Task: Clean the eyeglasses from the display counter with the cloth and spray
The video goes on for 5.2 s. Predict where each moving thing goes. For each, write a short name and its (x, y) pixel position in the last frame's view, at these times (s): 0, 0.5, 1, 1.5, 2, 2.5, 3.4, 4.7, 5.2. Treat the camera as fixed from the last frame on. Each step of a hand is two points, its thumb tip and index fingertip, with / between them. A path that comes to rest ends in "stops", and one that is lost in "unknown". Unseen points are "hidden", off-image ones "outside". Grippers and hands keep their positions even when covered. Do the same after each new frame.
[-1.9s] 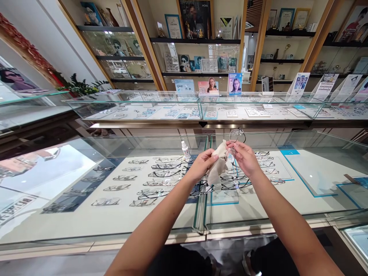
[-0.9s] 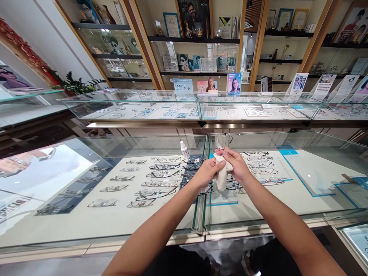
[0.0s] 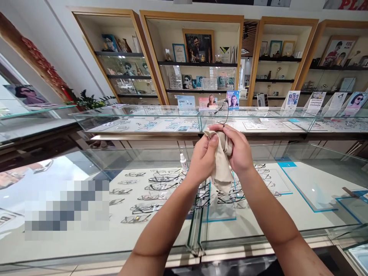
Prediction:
beige cleaning cloth: (222, 163) (221, 163) (223, 157) (219, 168) (207, 145) (209, 157) (211, 153) (208, 160) (212, 154)
black-framed eyeglasses: (222, 126) (220, 128) (225, 127) (224, 129) (217, 133) (214, 131) (216, 132) (214, 144) (214, 139)
left hand: (221, 135)/(226, 132) (223, 137)/(224, 136) (230, 143)/(230, 139) (217, 133)/(223, 146) (201, 122)/(214, 129) (203, 123)/(212, 132) (216, 133)/(213, 129) (207, 126)/(204, 141) (214, 131)/(209, 132)
right hand: (222, 125)/(214, 130) (219, 133)/(221, 137) (226, 130)/(227, 132) (227, 127)/(226, 131) (220, 137)/(220, 142) (221, 139)/(221, 144) (220, 139)/(222, 144) (210, 149)/(215, 151) (211, 144)/(217, 148)

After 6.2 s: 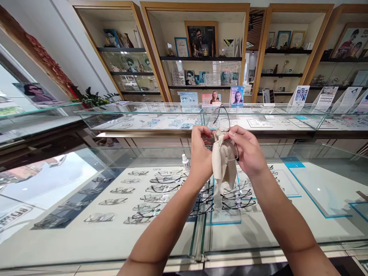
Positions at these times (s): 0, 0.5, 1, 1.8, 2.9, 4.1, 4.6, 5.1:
beige cleaning cloth: (223, 163) (228, 173) (225, 175) (292, 119) (248, 162) (237, 156) (244, 152) (242, 152)
black-framed eyeglasses: (222, 134) (221, 141) (222, 141) (214, 127) (213, 126) (220, 121) (221, 122) (221, 125)
left hand: (227, 139)/(211, 135) (220, 146)/(213, 117) (224, 150)/(215, 125) (209, 133)/(191, 111) (210, 130)/(187, 114) (211, 129)/(191, 115) (211, 130)/(193, 116) (216, 133)/(195, 117)
right hand: (228, 131)/(229, 136) (226, 142)/(229, 149) (227, 142)/(229, 149) (315, 120)/(322, 84) (232, 134)/(241, 123) (238, 130)/(246, 119) (239, 130)/(246, 120) (237, 135)/(242, 125)

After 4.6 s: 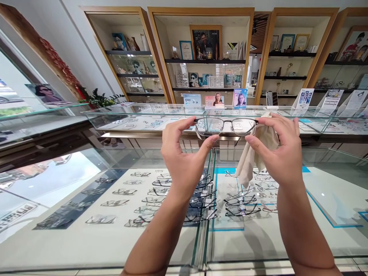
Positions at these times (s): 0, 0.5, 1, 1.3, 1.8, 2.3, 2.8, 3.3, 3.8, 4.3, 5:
beige cleaning cloth: (250, 157) (248, 157) (250, 162) (252, 162) (252, 167) (248, 154) (256, 164) (252, 164) (246, 155) (255, 168) (251, 165)

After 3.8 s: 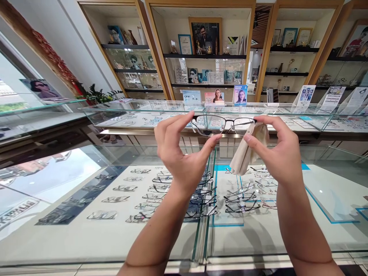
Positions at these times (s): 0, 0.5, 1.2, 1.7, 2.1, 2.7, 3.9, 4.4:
beige cleaning cloth: (246, 152) (255, 165) (251, 162) (249, 156) (253, 159) (248, 159) (247, 162) (235, 166)
black-framed eyeglasses: (227, 123) (225, 122) (223, 121) (223, 122) (225, 125) (227, 127) (218, 126) (231, 137)
left hand: (222, 136)/(198, 114) (216, 131)/(197, 112) (216, 131)/(195, 110) (216, 133)/(188, 112) (220, 137)/(189, 114) (220, 138)/(190, 113) (212, 135)/(179, 113) (218, 132)/(212, 122)
right hand: (245, 134)/(252, 120) (245, 134)/(254, 120) (245, 134)/(254, 120) (261, 124)/(255, 119) (265, 122)/(257, 120) (264, 122)/(253, 123) (252, 125)/(247, 132) (233, 145)/(233, 130)

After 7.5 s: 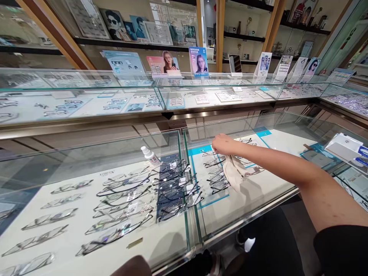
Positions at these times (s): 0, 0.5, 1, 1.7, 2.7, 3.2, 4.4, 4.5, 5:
beige cleaning cloth: (233, 171) (233, 165) (235, 158) (229, 151) (223, 154) (217, 166) (230, 156) (231, 155) (229, 160)
rose-gold thin-framed eyeglasses: hidden (220, 138) (202, 104) (198, 114) (191, 109) (204, 119) (225, 110) (223, 111) (215, 115)
right hand: (219, 149)/(218, 151) (226, 137)/(226, 141) (217, 113)/(218, 123) (209, 119)/(207, 127) (209, 116)/(206, 120) (199, 109)/(203, 123) (225, 99)/(224, 115) (223, 101)/(223, 116) (213, 110)/(219, 123)

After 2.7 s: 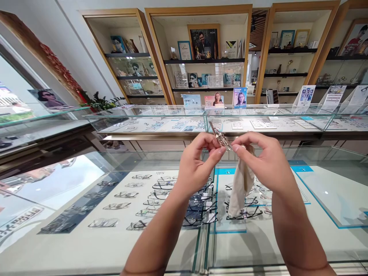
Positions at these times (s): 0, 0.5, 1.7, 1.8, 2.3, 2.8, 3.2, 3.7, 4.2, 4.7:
beige cleaning cloth: (241, 181) (233, 191) (246, 185) (247, 183) (244, 188) (241, 183) (251, 173) (244, 181) stops
rose-gold thin-framed eyeglasses: (222, 140) (229, 148) (246, 144) (245, 144) (238, 147) (230, 143) (254, 127) (232, 140) (228, 144) (227, 144)
left hand: (224, 148)/(218, 150) (222, 152)/(230, 155) (204, 143)/(197, 148) (205, 146)/(198, 151) (222, 153)/(214, 158) (228, 144)/(223, 148) (223, 138)/(220, 142) (228, 154)/(216, 129) (242, 179)/(219, 115) (241, 183)/(213, 112)
right hand: (235, 145)/(232, 149) (226, 141)/(229, 150) (246, 136)/(246, 147) (244, 137)/(245, 148) (236, 143)/(241, 153) (231, 142)/(234, 151) (253, 123)/(251, 134) (230, 139)/(235, 148) (224, 142)/(232, 151) (232, 135)/(228, 146)

